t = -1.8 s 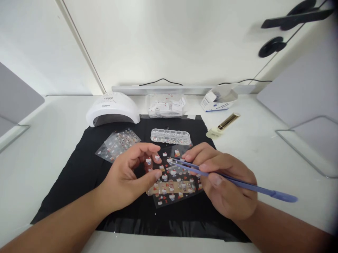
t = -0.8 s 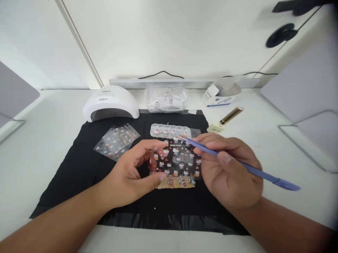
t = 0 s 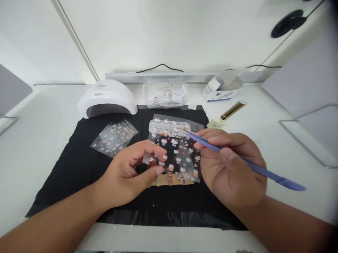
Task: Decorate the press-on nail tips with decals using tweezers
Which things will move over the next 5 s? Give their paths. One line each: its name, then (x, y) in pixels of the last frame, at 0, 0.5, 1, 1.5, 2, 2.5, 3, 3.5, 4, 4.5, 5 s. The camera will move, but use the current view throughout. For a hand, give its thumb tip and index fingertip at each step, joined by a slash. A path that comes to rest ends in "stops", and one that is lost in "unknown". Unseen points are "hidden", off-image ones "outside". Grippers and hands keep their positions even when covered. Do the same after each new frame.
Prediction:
purple tweezers: (243, 161) (233, 173) (234, 174) (233, 179) (236, 184) (228, 180) (219, 175) stops
Hello Kitty decal sheet: (174, 149) (169, 141) (170, 140) (169, 139) (169, 139) (170, 136) stops
left hand: (161, 167)/(166, 155) (156, 158)/(159, 141) (162, 166)/(163, 155) (160, 164)/(162, 152) (156, 160)/(162, 154) (156, 161)/(165, 153) (156, 159)/(164, 153) (156, 160)/(163, 157) (155, 159)/(162, 158) stops
right hand: (221, 144)/(213, 143) (215, 165)/(201, 158) (213, 166)/(199, 159) (210, 174)/(194, 168) (205, 179)/(193, 177) (204, 178)/(191, 176) (202, 176)/(190, 176) (199, 178)/(191, 178) stops

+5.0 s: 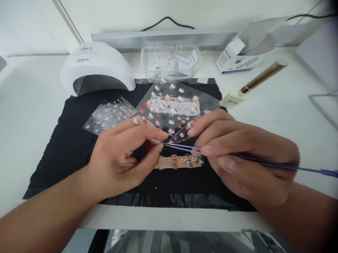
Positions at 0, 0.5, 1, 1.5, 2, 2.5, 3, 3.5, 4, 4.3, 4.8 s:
purple tweezers: (252, 160) (253, 159) (254, 158) (247, 153) (232, 143) (230, 143) (229, 143) (229, 143) (226, 143) stops
Hello Kitty decal sheet: (173, 112) (172, 112) (167, 115) (151, 111) stops
left hand: (157, 142)/(166, 140) (157, 142)/(167, 141) (152, 147)/(168, 141) (133, 123)/(141, 107) (154, 168)/(161, 156) (157, 166)/(158, 159) (157, 166)/(158, 161) stops
right hand: (216, 160)/(203, 161) (212, 152)/(201, 156) (217, 154)/(204, 149) (212, 152)/(201, 154) (198, 147)/(190, 150) (197, 147)/(188, 151) (196, 148)/(188, 152) (195, 148)/(186, 152) (192, 148)/(185, 154) stops

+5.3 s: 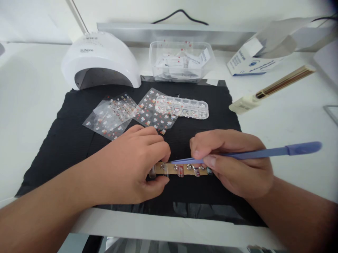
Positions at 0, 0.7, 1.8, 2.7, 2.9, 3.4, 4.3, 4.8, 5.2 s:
purple tweezers: (244, 155) (245, 155) (251, 141) (248, 136) (249, 136) (250, 131) (257, 124) (256, 115) (247, 112)
left hand: (162, 170)/(162, 168) (165, 173)/(162, 170) (168, 174)/(157, 174) (169, 174)/(162, 173) (169, 174)/(160, 173) (168, 177)/(166, 165) (167, 176)/(164, 168) (122, 95)/(119, 93) (132, 100)/(128, 91)
right hand: (201, 156)/(196, 165) (202, 155)/(197, 165) (215, 143)/(209, 146) (213, 141)/(207, 144) (214, 141)/(208, 145) (215, 133)/(213, 137) (226, 122)/(229, 119) (225, 106)/(224, 105) (217, 103)/(216, 104)

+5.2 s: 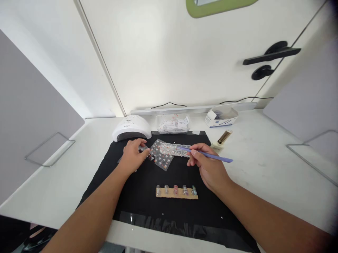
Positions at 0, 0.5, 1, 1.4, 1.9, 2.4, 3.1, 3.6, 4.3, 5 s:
purple tweezers: (206, 155) (198, 156) (199, 162) (202, 168) (201, 170) (205, 173) stops
Hello Kitty decal sheet: (162, 155) (162, 154) (170, 153) (169, 153) (171, 159) (171, 162) (171, 168) (170, 163) stops
left hand: (148, 147)/(146, 141) (157, 152)/(154, 145) (159, 157)/(158, 150) (160, 162)/(157, 153) (163, 172)/(160, 156) (163, 175)/(163, 160) (163, 177)/(166, 166) (162, 175)/(164, 163) (163, 182)/(165, 166) (165, 175)/(165, 167)
right hand: (190, 150)/(191, 150) (186, 152)/(187, 153) (188, 159)/(187, 160) (190, 165)/(188, 165) (190, 166)/(187, 166) (193, 171)/(189, 168) stops

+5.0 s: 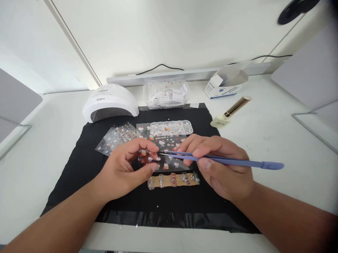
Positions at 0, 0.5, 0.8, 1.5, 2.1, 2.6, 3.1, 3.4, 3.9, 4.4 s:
purple tweezers: (222, 160) (223, 160) (225, 161) (226, 161) (226, 168) (238, 178) (239, 187) (242, 191) (243, 192) (240, 186)
left hand: (157, 164)/(157, 153) (150, 158)/(153, 148) (149, 157)/(152, 146) (149, 158)/(151, 147) (154, 172)/(160, 158) (155, 169)/(160, 156) (158, 170)/(163, 154) (155, 169)/(161, 154) (156, 167)/(160, 153) (156, 163)/(157, 151)
right hand: (198, 158)/(194, 157) (202, 159)/(197, 159) (201, 159)/(197, 159) (202, 161)/(197, 160) (202, 168)/(198, 169) (207, 175)/(198, 179) (200, 182)/(195, 191) (201, 184)/(196, 193) (203, 186)/(198, 196) (198, 178)/(193, 185)

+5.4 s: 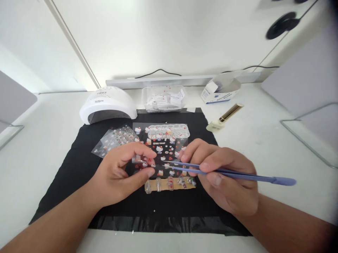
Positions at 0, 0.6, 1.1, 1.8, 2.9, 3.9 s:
purple tweezers: (227, 174) (220, 186) (217, 193) (235, 195) (225, 186) (220, 187)
Hello Kitty decal sheet: (161, 150) (163, 196) (152, 182) (159, 188) (167, 186) (160, 184)
left hand: (150, 169)/(155, 158) (148, 176)/(159, 147) (155, 187)/(158, 177) (152, 178)/(154, 168) (157, 184)/(163, 177) (159, 183)/(165, 181)
right hand: (211, 174)/(203, 173) (204, 199)/(206, 211) (198, 202)/(192, 212) (204, 195)/(196, 208) (208, 189)/(194, 191) (204, 192)/(194, 202)

